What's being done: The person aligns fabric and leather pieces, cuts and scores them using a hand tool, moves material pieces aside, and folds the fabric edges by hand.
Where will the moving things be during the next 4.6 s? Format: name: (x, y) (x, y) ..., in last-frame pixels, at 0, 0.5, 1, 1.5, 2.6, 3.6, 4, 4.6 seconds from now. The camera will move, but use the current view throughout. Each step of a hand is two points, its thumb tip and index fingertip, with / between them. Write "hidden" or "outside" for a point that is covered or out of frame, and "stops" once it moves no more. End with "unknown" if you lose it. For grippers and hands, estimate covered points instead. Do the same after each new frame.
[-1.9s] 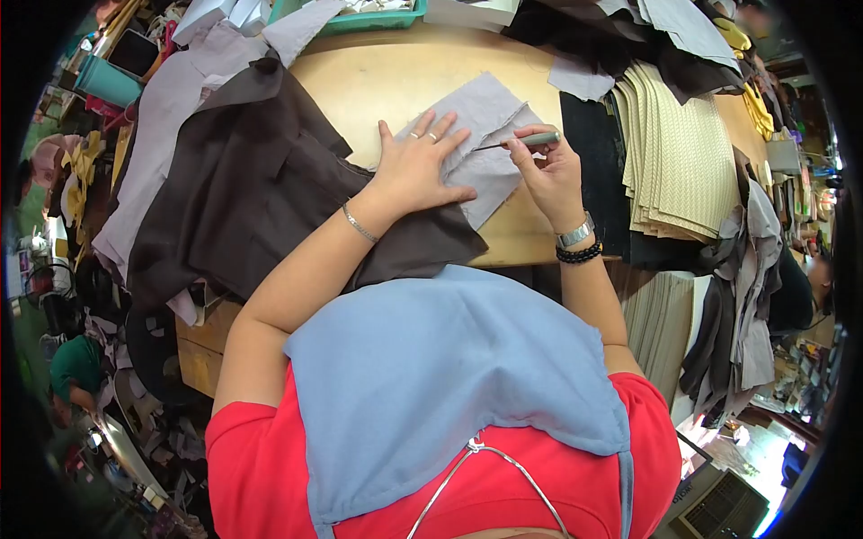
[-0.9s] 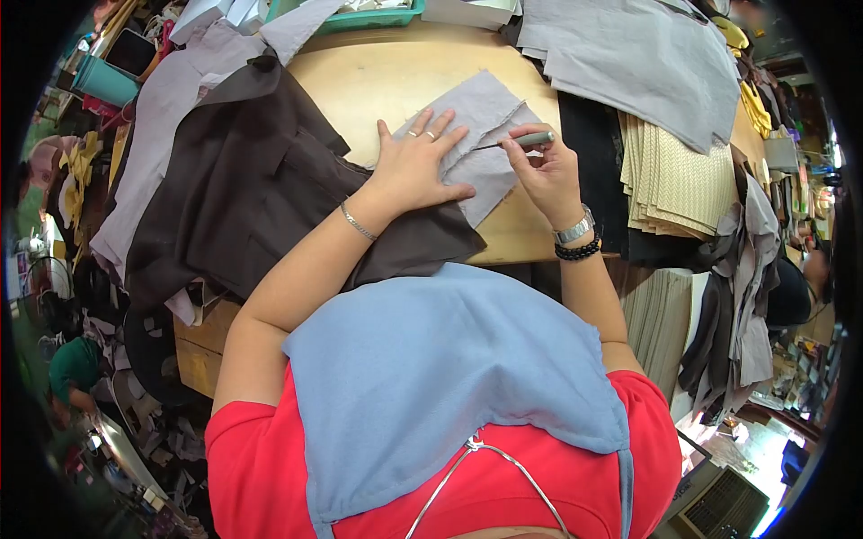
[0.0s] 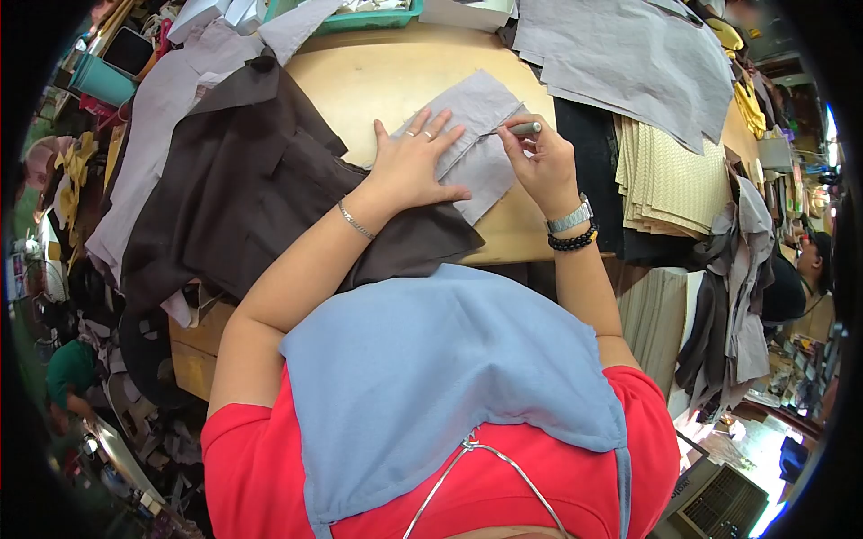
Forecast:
grey-handled awl: (515, 131) (574, 116) (536, 126) (533, 122) (563, 120) (549, 124) (544, 123) (552, 122)
right hand: (502, 134)/(507, 126) (567, 113)/(571, 109) (520, 123)/(524, 119) (519, 121)/(523, 117) (554, 116)/(556, 111) (537, 120)/(539, 118) (533, 118)/(532, 117) (543, 117)/(545, 115)

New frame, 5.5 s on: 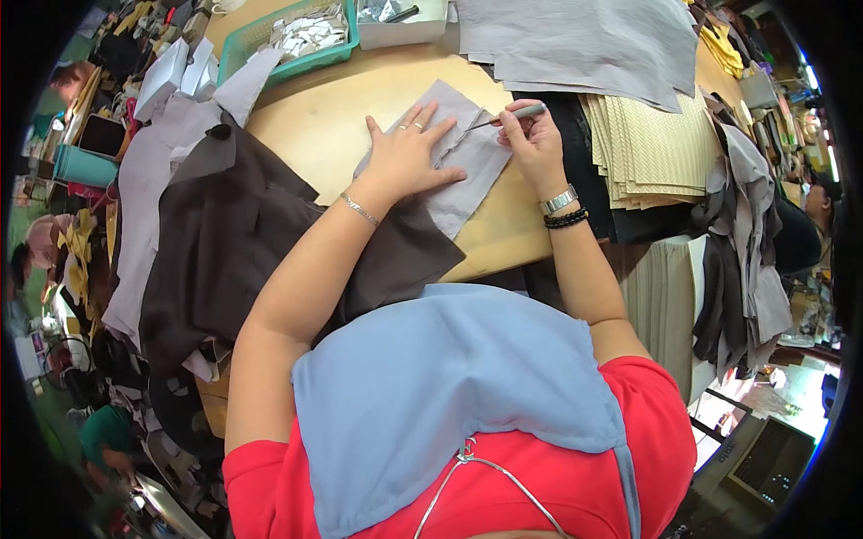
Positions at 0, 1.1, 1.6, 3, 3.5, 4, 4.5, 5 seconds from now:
grey-handled awl: (515, 115) (516, 102) (559, 122) (563, 137) stops
right hand: (504, 115)/(507, 111) (504, 104)/(509, 99) (552, 126)/(558, 115) (471, 140)/(468, 122) (468, 139)/(465, 119) (470, 134)/(476, 104) (464, 144)/(463, 118) (461, 147)/(456, 130)

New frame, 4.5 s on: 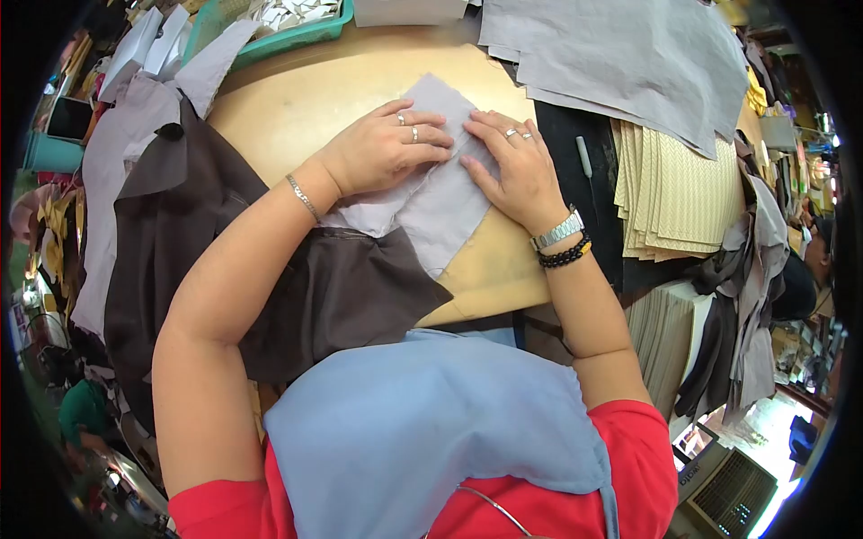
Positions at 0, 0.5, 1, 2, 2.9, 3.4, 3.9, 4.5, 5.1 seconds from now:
grey-handled awl: (585, 164) (585, 164) (585, 164) (550, 135) (494, 155) (545, 154) (586, 154) stops
dark brown leather piece: (239, 245) (239, 245) (219, 263) (231, 260) stops
left hand: (422, 160)/(443, 155) (407, 176)/(427, 172) (389, 184)/(400, 163) (427, 169)/(419, 164) (422, 165)/(415, 161) (411, 179)/(413, 161) (418, 191)/(420, 179) (406, 231)/(411, 202) (396, 245)/(398, 216)
right hand: (468, 161)/(472, 129) (464, 165)/(461, 143) (464, 170)/(449, 164) (531, 143)/(537, 124) (487, 160)/(489, 140) (542, 159)/(550, 132) (457, 187)/(444, 169) (470, 167)/(469, 133) (435, 215)/(423, 191)

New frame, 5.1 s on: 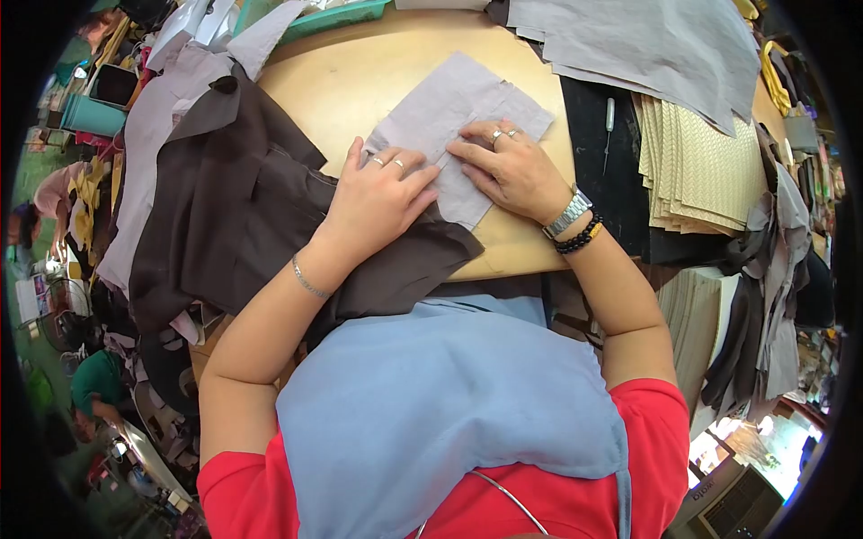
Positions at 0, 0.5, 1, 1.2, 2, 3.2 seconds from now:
light grey seamed fabric piece: (458, 133) (453, 136) (448, 140) (448, 141) (442, 144) (442, 145)
left hand: (430, 195)/(434, 168) (421, 201)/(412, 186) (411, 213)/(411, 185) (405, 219)/(410, 193) (396, 221)/(393, 196) (399, 216)/(402, 207)
right hand: (468, 170)/(458, 147) (457, 188)/(445, 163) (459, 193)/(431, 170) (461, 196)/(429, 174) (449, 202)/(407, 184) (472, 159)/(475, 113)

